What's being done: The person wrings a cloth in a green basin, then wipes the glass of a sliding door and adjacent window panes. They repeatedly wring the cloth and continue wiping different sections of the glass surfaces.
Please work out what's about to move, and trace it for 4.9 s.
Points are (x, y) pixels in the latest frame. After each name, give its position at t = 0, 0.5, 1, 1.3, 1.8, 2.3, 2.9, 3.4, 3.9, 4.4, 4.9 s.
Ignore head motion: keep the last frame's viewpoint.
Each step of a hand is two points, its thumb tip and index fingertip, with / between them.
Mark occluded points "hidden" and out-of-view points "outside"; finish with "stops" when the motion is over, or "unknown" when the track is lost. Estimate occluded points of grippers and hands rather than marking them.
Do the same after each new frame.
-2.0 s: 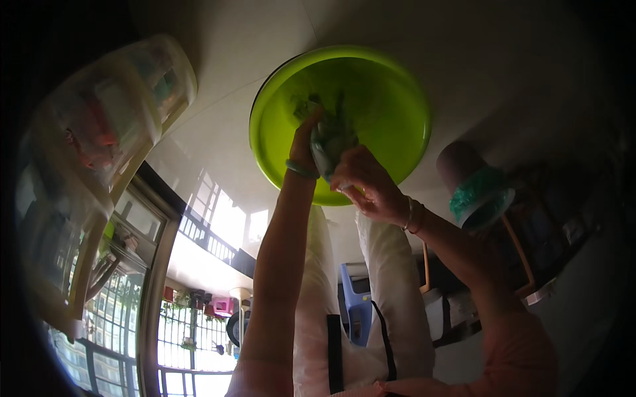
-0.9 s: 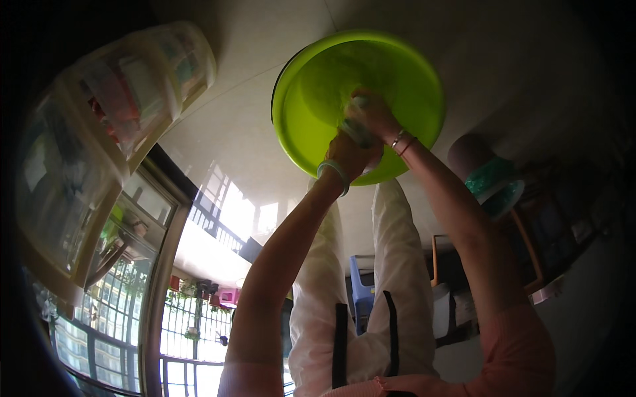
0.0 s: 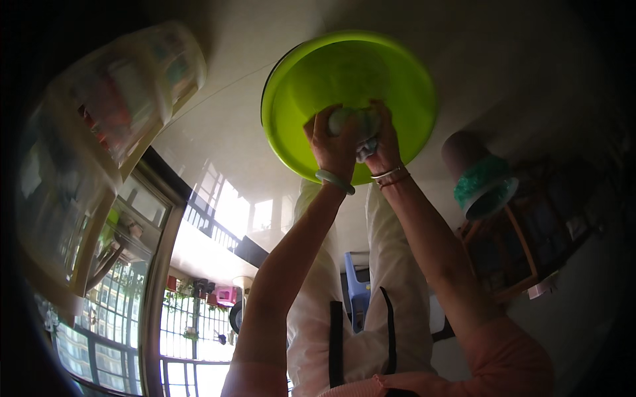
white cloth with green stripes: (356, 127) (364, 129) (367, 141) (362, 154) (346, 151) (344, 148) (368, 136) (385, 188) (400, 176) (429, 386) hidden
left hand: (353, 121)/(339, 110) (379, 141)/(373, 117) (378, 180)/(396, 174) (376, 195)/(393, 199) (371, 175)/(382, 176) (382, 157)/(386, 151) (398, 170)/(404, 169) (415, 228)/(420, 224) (428, 222)/(442, 218) (425, 314)/(401, 307) outside
right hand: (380, 104)/(368, 101) (387, 105)/(347, 104) (371, 114)/(344, 112) (340, 151)/(323, 152) (318, 148)/(333, 155) (315, 131)/(326, 134) (335, 108)/(344, 122) (341, 178)/(357, 180) (363, 131)/(364, 145) outside unknown

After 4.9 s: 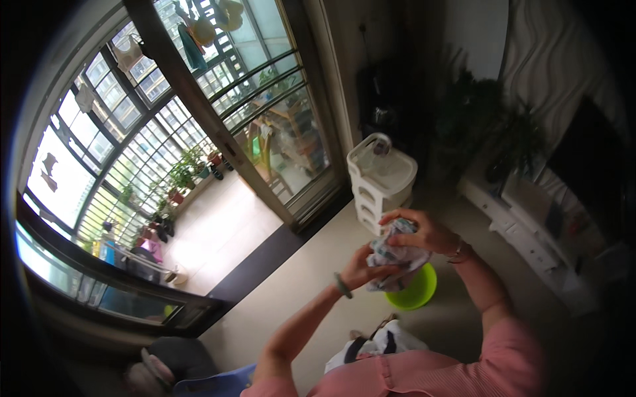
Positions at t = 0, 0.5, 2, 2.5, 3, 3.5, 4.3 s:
white cloth with green stripes: (396, 255) (340, 239) (195, 291) (193, 269) (297, 263) (384, 261) (416, 286)
left hand: (396, 271)/(393, 247) (320, 234)/(321, 227) (156, 279)/(165, 278) (224, 294)/(227, 293) (261, 242)/(273, 237) (364, 256)/(389, 256) (420, 260)/(430, 269)
right hand: (390, 241)/(385, 226) (339, 225)/(333, 200) (177, 220)/(175, 224) (154, 232)/(154, 232) (317, 269)/(314, 255) (390, 280)/(391, 260) (426, 250)/(427, 241)

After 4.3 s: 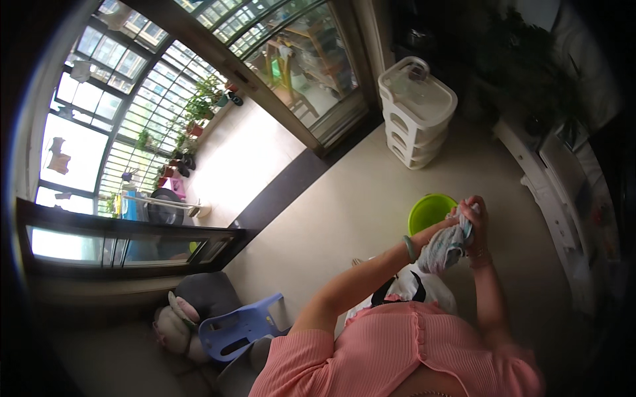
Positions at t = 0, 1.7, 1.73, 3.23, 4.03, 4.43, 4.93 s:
white cloth with green stripes: (445, 244) (465, 225) (463, 226) (357, 202) (190, 255) (168, 263) (154, 250)
left hand: (454, 215)/(463, 227) (471, 257)/(476, 255) (469, 257)/(475, 254) (392, 224)/(402, 220) (180, 265)/(181, 249) (155, 273)/(155, 264) (144, 264)/(136, 262)
right hand: (463, 205)/(465, 194) (448, 194)/(453, 213) (447, 195)/(452, 213) (339, 176)/(340, 193) (183, 231)/(184, 223) (149, 231)/(151, 230) (138, 235)/(134, 226)

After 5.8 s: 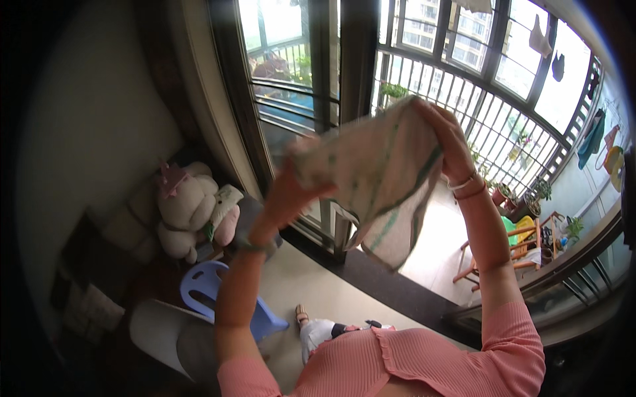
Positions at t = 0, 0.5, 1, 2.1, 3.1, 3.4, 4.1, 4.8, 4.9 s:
white cloth with green stripes: (383, 179) (263, 177) (278, 132) (310, 1) (280, 35) (276, 43) (275, 74) (273, 84) (276, 76)
left hand: (322, 175)/(305, 146) (264, 147)/(274, 144) (261, 127)/(273, 124) (298, 52)/(293, 29) (248, 19)/(247, 5) (264, 37)/(264, 21) (266, 57)/(264, 45) (267, 52)/(269, 37) (270, 49)/(276, 35)
right hand: (418, 105)/(403, 110) (263, 172)/(258, 146) (298, 69)/(290, 78) (295, 2)/outside (269, 38)/(262, 28) (273, 40)/(278, 25) (281, 61)/(270, 60) (264, 83)/(265, 73) (270, 74)/(272, 63)

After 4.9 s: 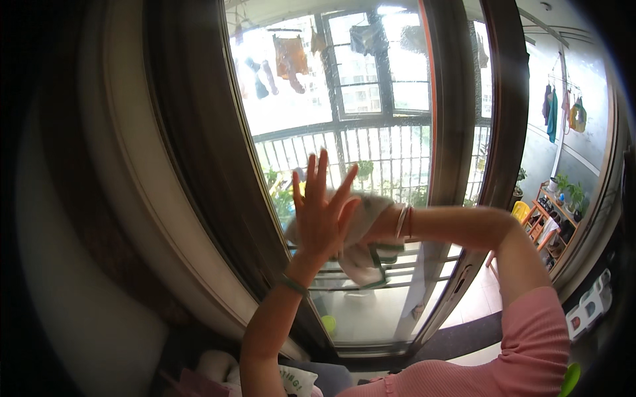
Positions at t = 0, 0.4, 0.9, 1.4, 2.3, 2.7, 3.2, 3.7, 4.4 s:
white cloth with green stripes: (353, 230) (358, 58) (438, 151) (451, 252) (472, 243) (448, 205) (381, 165) (384, 92) (445, 51)
dark-framed sliding glass door: (366, 179) (366, 179) (366, 179) (396, 207) (400, 218) (406, 205) (424, 207) (437, 200) (430, 183)
left hand: (359, 194)/(359, 164) (353, 72)/(336, 32) (451, 200)/(466, 168) (457, 215)/(455, 185) (373, 231)/(364, 208) (318, 222)/(293, 208) (337, 224)/(312, 207) (376, 188)/(354, 153) (425, 115)/(424, 76)
right hand: (343, 231)/(329, 209) (333, 81)/(320, 48) (428, 164)/(422, 126) (430, 251)/(423, 232) (469, 255)/(465, 230) (442, 212)/(443, 188) (368, 186)/(371, 145) (363, 101)/(365, 64) (420, 41)/(419, 15)

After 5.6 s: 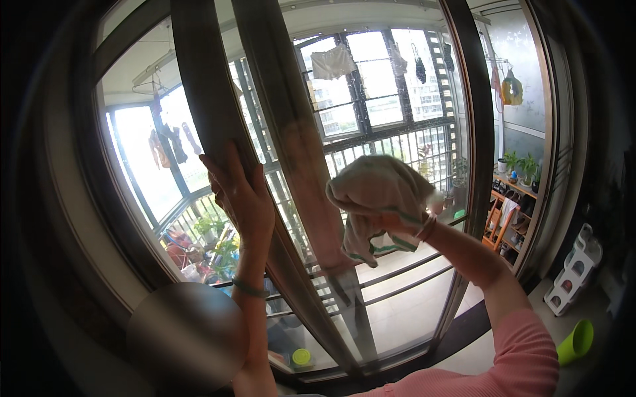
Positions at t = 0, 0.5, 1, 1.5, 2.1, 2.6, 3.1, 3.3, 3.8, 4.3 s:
white cloth with green stripes: (378, 200) (338, 113) (366, 74) (422, 208) (460, 211) (371, 146) (388, 294) (369, 261) (257, 228) (274, 212)
dark-framed sliding glass door: (363, 194) (378, 198) (388, 188) (400, 191) (414, 195) (422, 214) (395, 235) (386, 240) (375, 232) (384, 221)
left hand: (255, 167)/(228, 144) (270, 169)/(247, 140) (289, 174)/(252, 146) unknown
right hand: (373, 192)/(370, 160) (320, 123)/(310, 101) (351, 78)/(348, 54) (396, 213)/(392, 190) (448, 194)/(457, 179) (347, 137)/(337, 121) (380, 307)/(366, 299) (355, 270)/(332, 261) (267, 235)/(257, 217) (264, 230)/(265, 207)

